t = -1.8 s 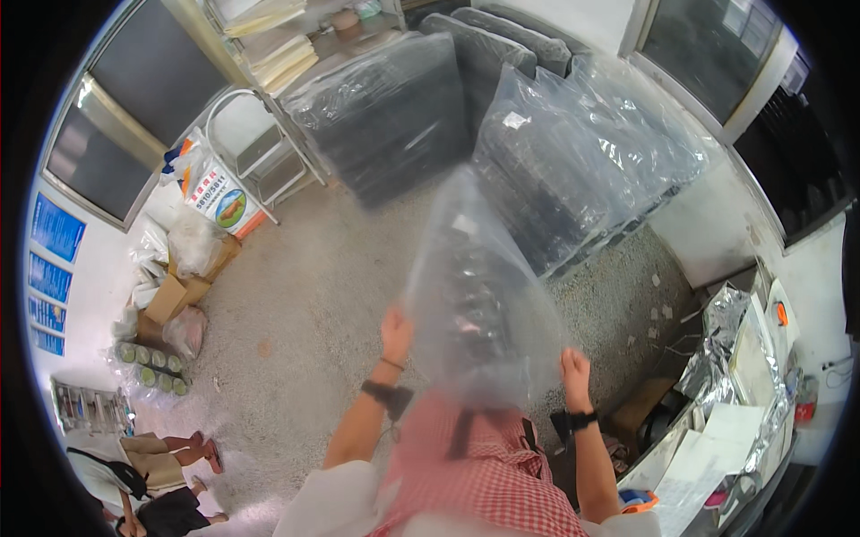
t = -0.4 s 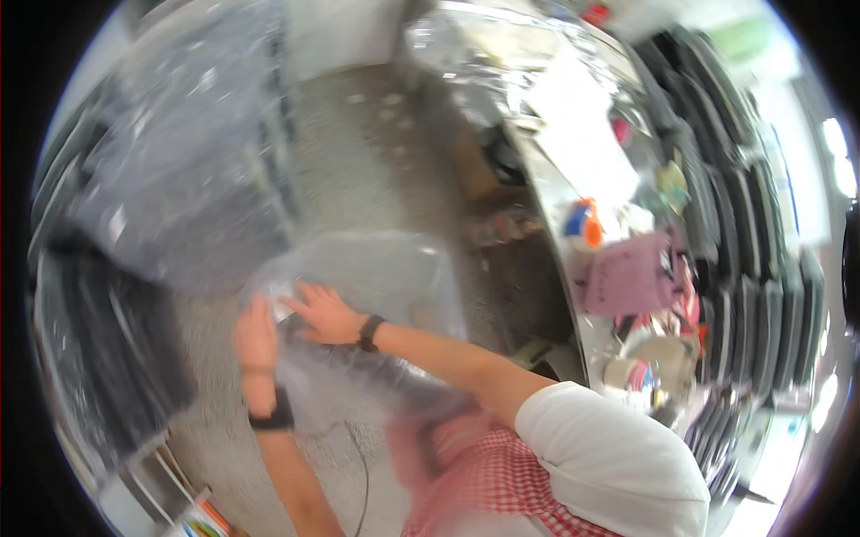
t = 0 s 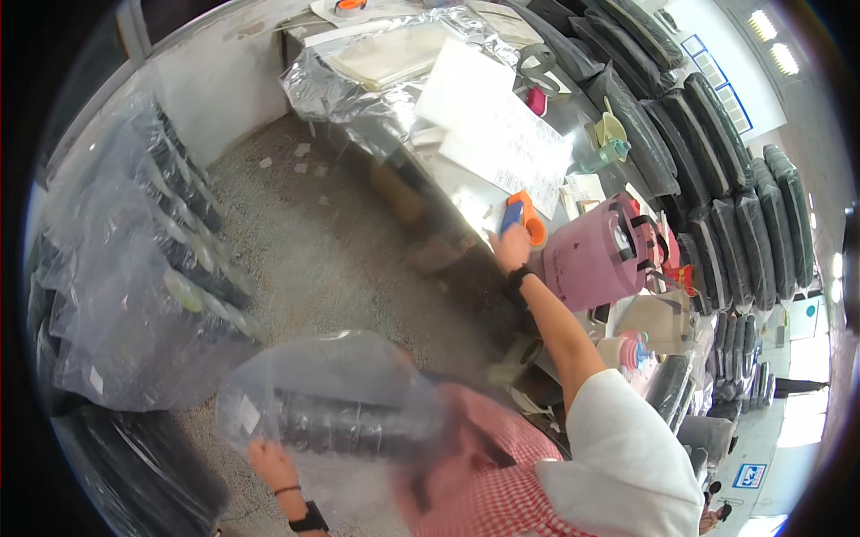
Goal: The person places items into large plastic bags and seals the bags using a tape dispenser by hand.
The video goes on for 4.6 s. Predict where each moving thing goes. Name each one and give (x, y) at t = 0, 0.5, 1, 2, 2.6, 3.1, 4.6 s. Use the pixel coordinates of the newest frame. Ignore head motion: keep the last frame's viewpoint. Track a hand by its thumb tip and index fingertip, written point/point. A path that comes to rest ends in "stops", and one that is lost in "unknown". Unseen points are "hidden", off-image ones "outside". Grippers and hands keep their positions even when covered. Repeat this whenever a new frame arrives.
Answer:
large clear plastic bag of dark rolls: (339, 416) (339, 415) (317, 408) (324, 396) (275, 397) (288, 389) (334, 342)
blue and orange tape dispenser: (521, 222) (487, 227) (206, 448) (245, 443) (203, 417) (375, 445) (522, 228)
left hand: (270, 448)/(268, 448) (272, 455)/(257, 424) (301, 431)/(287, 420) (225, 390)/(224, 387) (370, 456)/(357, 438) (319, 408)/(318, 414) (334, 351)/(334, 360)
right hand: (483, 232)/(499, 233) (504, 235)/(488, 233) (234, 459)/(228, 441) (253, 462)/(255, 439) (205, 425)/(215, 409) (400, 462)/(386, 436) (461, 309)/(457, 305)

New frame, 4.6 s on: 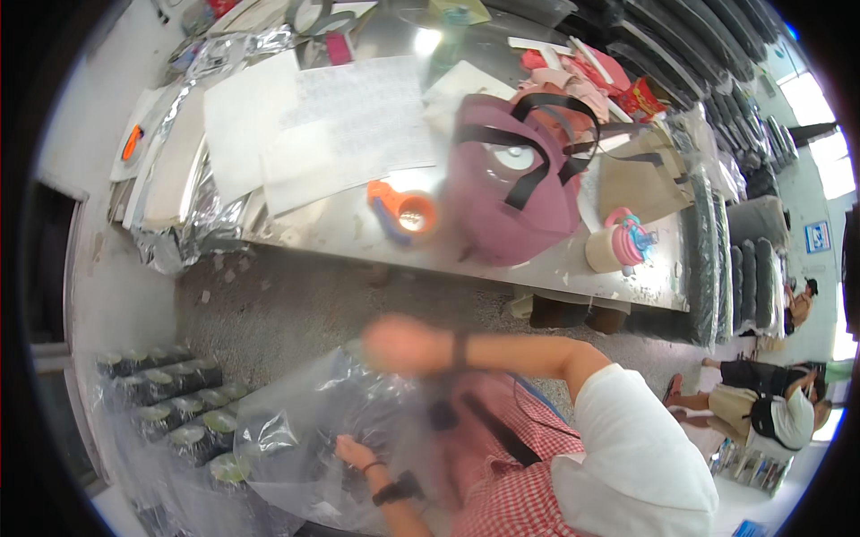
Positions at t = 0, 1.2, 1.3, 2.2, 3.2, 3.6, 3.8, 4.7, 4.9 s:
large clear plastic bag of dark rolls: (336, 430) (392, 493) (393, 499) (405, 492) (425, 491) (389, 489) (376, 500) (404, 495) (410, 484)
left hand: (340, 439)/(348, 441) outside outside (372, 502)/(358, 481) (403, 510)/(392, 504) outside outside/(357, 532) (356, 535)/(357, 534) (345, 520)/(343, 517)
right hand: (389, 364)/(384, 360) (480, 503)/(477, 502) (483, 509)/(479, 506) (487, 465)/(467, 459) (427, 486)/(415, 485) (449, 469)/(436, 472) (441, 477)/(429, 479) (479, 489)/(474, 482) (461, 479)/(458, 469)

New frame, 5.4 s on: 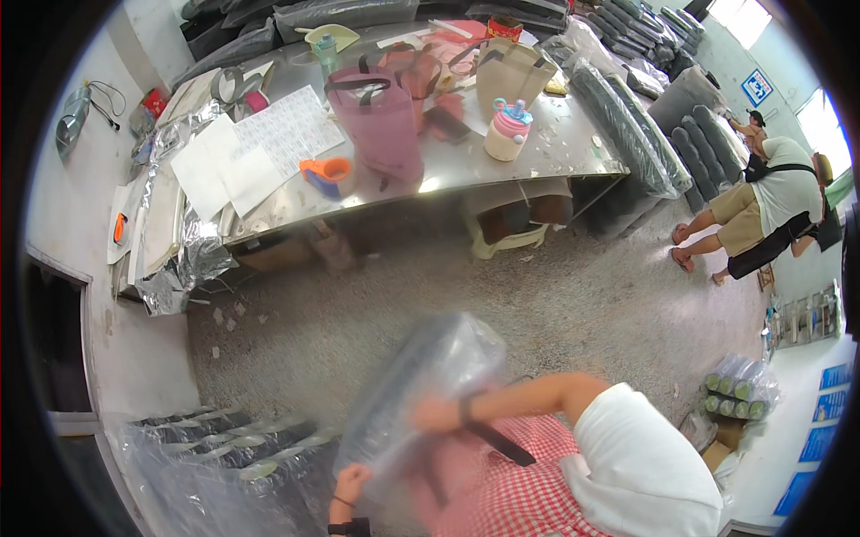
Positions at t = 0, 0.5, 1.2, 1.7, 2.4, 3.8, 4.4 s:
large clear plastic bag of dark rolls: (417, 396) (407, 397) (413, 396) (401, 388) (408, 390) (347, 373) (341, 349)
left hand: (367, 473)/(363, 477) (413, 444)/(402, 448) (333, 452)/(331, 457) (394, 420)/(389, 425) (392, 419)/(384, 414) (330, 443)/(336, 451) (350, 339)/(346, 352)
right hand: (423, 421)/(419, 416) (472, 369)/(472, 366) (411, 430)/(406, 418) (471, 357)/(466, 344) (413, 424)/(408, 411) (338, 349)/(353, 337) (337, 193)/(337, 180)

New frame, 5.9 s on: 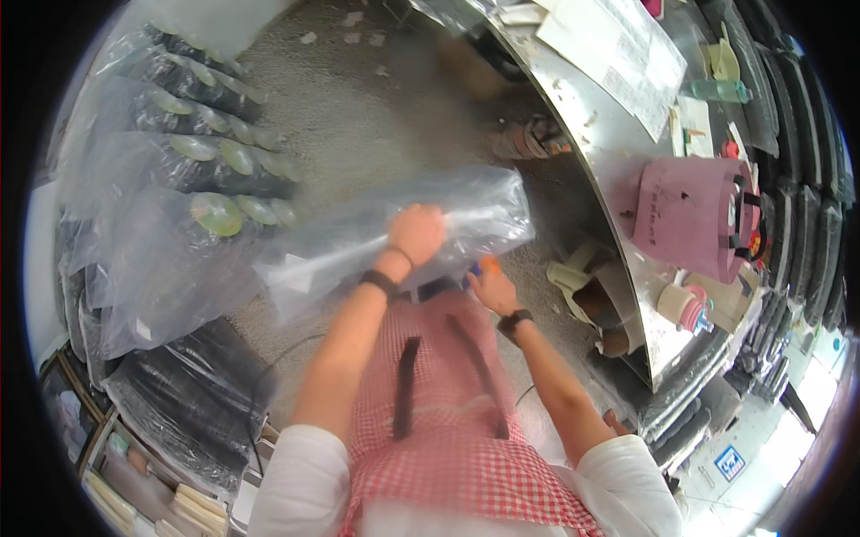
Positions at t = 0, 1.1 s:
large clear plastic bag of dark rolls: (396, 242) (366, 256)
blue and orange tape dispenser: (482, 273) (360, 230)
left hand: (444, 226)/(431, 223) (355, 258)/(348, 263)
right hand: (472, 274)/(483, 267) (347, 241)/(357, 242)

